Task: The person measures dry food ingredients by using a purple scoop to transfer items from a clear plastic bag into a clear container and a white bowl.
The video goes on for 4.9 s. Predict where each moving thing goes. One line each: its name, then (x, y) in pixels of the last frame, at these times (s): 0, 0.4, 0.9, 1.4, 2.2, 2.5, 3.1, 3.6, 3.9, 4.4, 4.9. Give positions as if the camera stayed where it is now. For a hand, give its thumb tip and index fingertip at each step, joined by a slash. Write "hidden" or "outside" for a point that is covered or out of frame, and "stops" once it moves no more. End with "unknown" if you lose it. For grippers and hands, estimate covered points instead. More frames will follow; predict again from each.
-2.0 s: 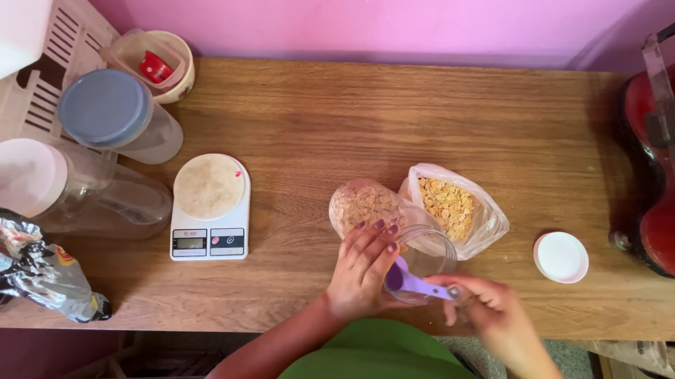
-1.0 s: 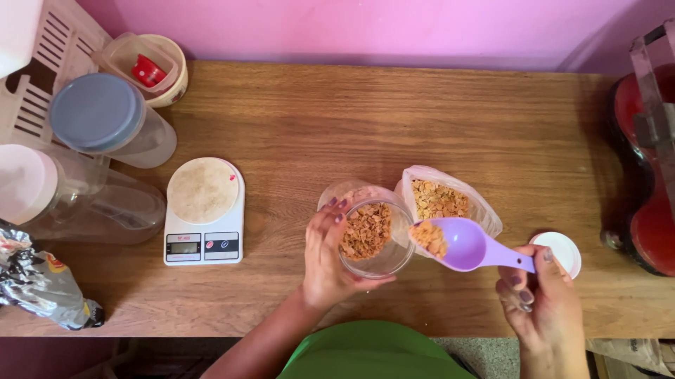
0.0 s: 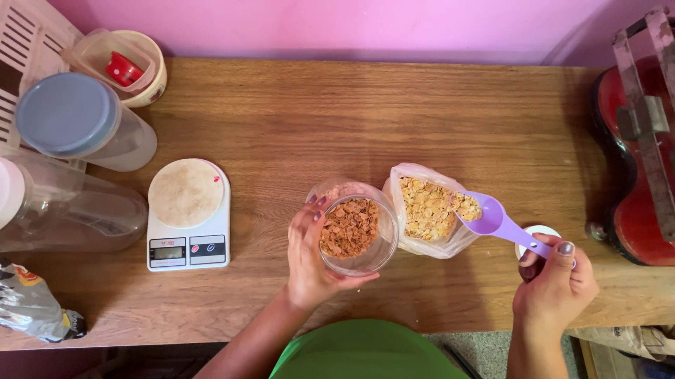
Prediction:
purple plastic scoop: (498, 221) (494, 220) (484, 218) (480, 217) (373, 253) (376, 228) (376, 256) (387, 286) (395, 264) (441, 250) (506, 224)
clear plastic jar of cereal flakes: (352, 224) (352, 225) (352, 226) (351, 227) (362, 232) (363, 237) (364, 237) (372, 239) (367, 236) (358, 230) (353, 226)
left hand: (379, 273)/(319, 217) (379, 273)/(319, 218) (378, 275)/(320, 220) (378, 277)/(320, 222) (398, 288)/(350, 238) (399, 306)/(364, 250) (403, 301)/(367, 249) (411, 311)/(383, 257) (408, 299)/(363, 247) (397, 285)/(345, 231) (382, 273)/(323, 219)
right hand: (570, 241)/(536, 242) (554, 246)/(533, 244) (533, 243)/(518, 236) (501, 254)/(498, 241) (394, 295)/(392, 276) (395, 269)/(388, 256) (399, 281)/(382, 276) (407, 289)/(386, 281) (453, 268)/(434, 260) (501, 249)/(484, 253) (584, 236)/(552, 248)

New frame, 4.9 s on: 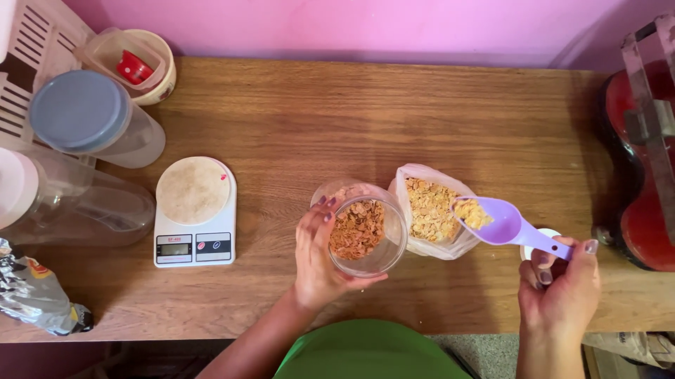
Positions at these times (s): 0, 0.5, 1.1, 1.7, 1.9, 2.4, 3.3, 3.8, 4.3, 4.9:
purple plastic scoop: (513, 226) (509, 224) (488, 221) (480, 219) (492, 243) (367, 263) (388, 250) (385, 282) (405, 259) (437, 251)
clear plastic jar of cereal flakes: (360, 226) (358, 225) (358, 226) (360, 228) (361, 229) (369, 232) (374, 236) (375, 236) (368, 231) (360, 229)
left hand: (387, 274)/(330, 219) (386, 274)/(327, 219) (387, 275)/(328, 220) (389, 280)/(332, 223) (389, 281)/(334, 226) (396, 293)/(357, 241) (402, 313)/(373, 251) (410, 308)/(375, 252) (403, 291)/(355, 235) (395, 282)/(344, 228)
right hand: (591, 240)/(559, 251) (580, 251)/(554, 249) (536, 245)/(522, 241) (499, 263)/(501, 250) (580, 314)/(549, 279) (382, 294)/(375, 278) (399, 286)/(393, 284) (415, 290)/(397, 285) (466, 263)/(444, 257) (494, 258)/(476, 254)

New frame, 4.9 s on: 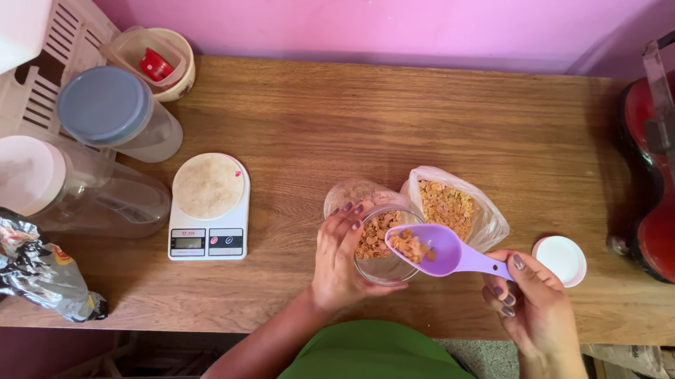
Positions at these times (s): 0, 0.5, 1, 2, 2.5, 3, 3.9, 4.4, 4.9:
purple plastic scoop: (451, 253) (498, 236) (504, 224) (495, 221) (492, 220) (484, 221) (491, 226) stops
clear plastic jar of cereal flakes: (373, 228) (374, 228) (374, 227) (365, 214) (358, 183) stops
left hand: (408, 282)/(360, 226) (403, 280)/(351, 225) (402, 280)/(350, 222) (388, 257)/(329, 199) (385, 211)/(319, 158) (451, 218)/(464, 214) (462, 208)/(462, 218) (465, 203)/(475, 202) (460, 205)/(467, 210)
right hand: (510, 262)/(491, 257) (552, 257)/(531, 254) (553, 251)/(540, 243) (543, 251)/(529, 240) (536, 252)/(526, 242) (529, 252)/(517, 242) (528, 253)/(516, 241) (532, 252)/(519, 240) (535, 252)/(522, 242)

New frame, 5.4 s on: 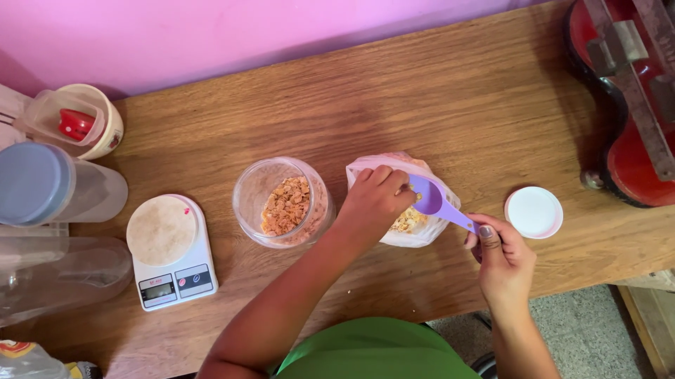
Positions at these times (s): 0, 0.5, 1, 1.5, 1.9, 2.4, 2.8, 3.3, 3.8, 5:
purple plastic scoop: (438, 203) (436, 205) (422, 201) (424, 200) (427, 198) (452, 224) (347, 248) (367, 227) (385, 272) (449, 208)
clear plastic jar of cereal flakes: (283, 203) (283, 203) (283, 203) (283, 203) (283, 203) (296, 211) (329, 234) (340, 235) (339, 237) (284, 213)
left hand: (393, 191)/(401, 201) (330, 289)/(346, 280) (155, 269)/(159, 265) (146, 275)/(134, 265) (232, 236)/(189, 214) (322, 246)/(247, 190) (367, 283)/(329, 262) (369, 293)/(366, 281) (393, 304)/(359, 277) (309, 246)/(223, 206)
right hand: (485, 225)/(470, 215) (478, 229)/(467, 221) (454, 238)/(446, 229) (455, 237)/(449, 226) (460, 245)/(459, 234) (506, 248)/(506, 243) (403, 289)/(363, 272) (390, 277)/(389, 273) (409, 273)/(390, 269) (496, 232)/(484, 221)

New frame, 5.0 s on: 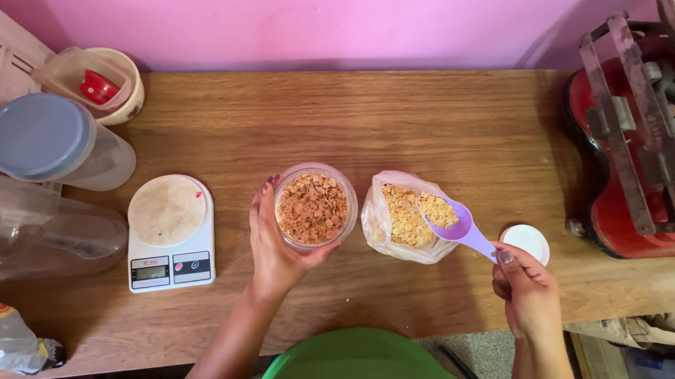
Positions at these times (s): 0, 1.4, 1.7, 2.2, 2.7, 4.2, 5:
purple plastic scoop: (462, 227) (447, 226) (417, 229) (413, 228) (448, 219) (379, 255) (383, 268)
clear plastic jar of cereal flakes: (313, 206) (311, 206) (310, 206) (313, 205) (317, 208) (352, 235) (363, 236)
left hand: (336, 241)/(266, 188) (332, 240)/(263, 186) (332, 240)/(262, 187) (332, 239)/(264, 187) (341, 243)/(273, 190) (387, 303)/(367, 254) (383, 287)/(393, 270)
right hand: (504, 254)/(493, 244) (477, 254)/(470, 242) (458, 258)/(442, 244) (446, 262)/(434, 248) (471, 255)/(469, 244) (395, 277)/(389, 267) (392, 295)/(389, 296)

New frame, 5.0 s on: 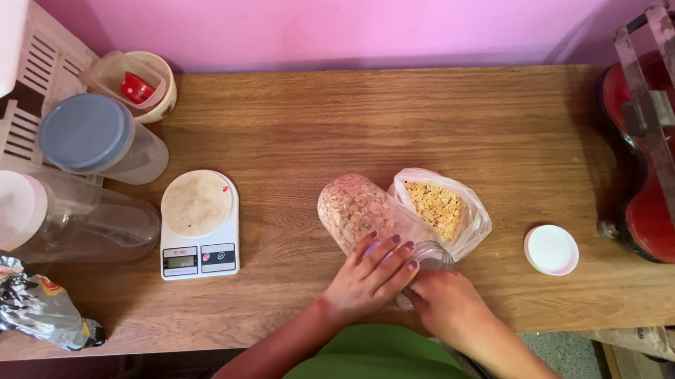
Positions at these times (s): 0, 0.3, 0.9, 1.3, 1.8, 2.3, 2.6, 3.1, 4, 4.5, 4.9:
purple plastic scoop: (402, 263) (404, 268) (435, 244) (466, 245) (518, 231) (499, 229) (495, 226) (469, 220) (489, 234) (511, 215) (511, 223)
clear plastic jar of cereal flakes: (383, 232) (376, 229) (361, 223) (352, 215) (341, 197) (341, 196) (342, 196) (342, 195) (333, 194) stops
left hand: (402, 281)/(413, 265) (410, 292)/(386, 246) (398, 276)/(358, 225) (373, 256)/(322, 191) (358, 230)/(299, 169) (358, 226)/(300, 167) (358, 227)/(302, 167) (358, 225)/(301, 167) (405, 235)/(420, 224) (411, 227)/(410, 228) (415, 214)/(414, 214)
right hand: (411, 290)/(408, 292) (447, 270)/(429, 264) (481, 247)/(469, 244) (515, 241)/(500, 244) (577, 239)/(563, 252) (562, 243)/(540, 249) (547, 241)/(526, 244) (481, 251)/(480, 248) (476, 231)/(476, 237) (493, 212)/(492, 207) (489, 224)/(498, 227)

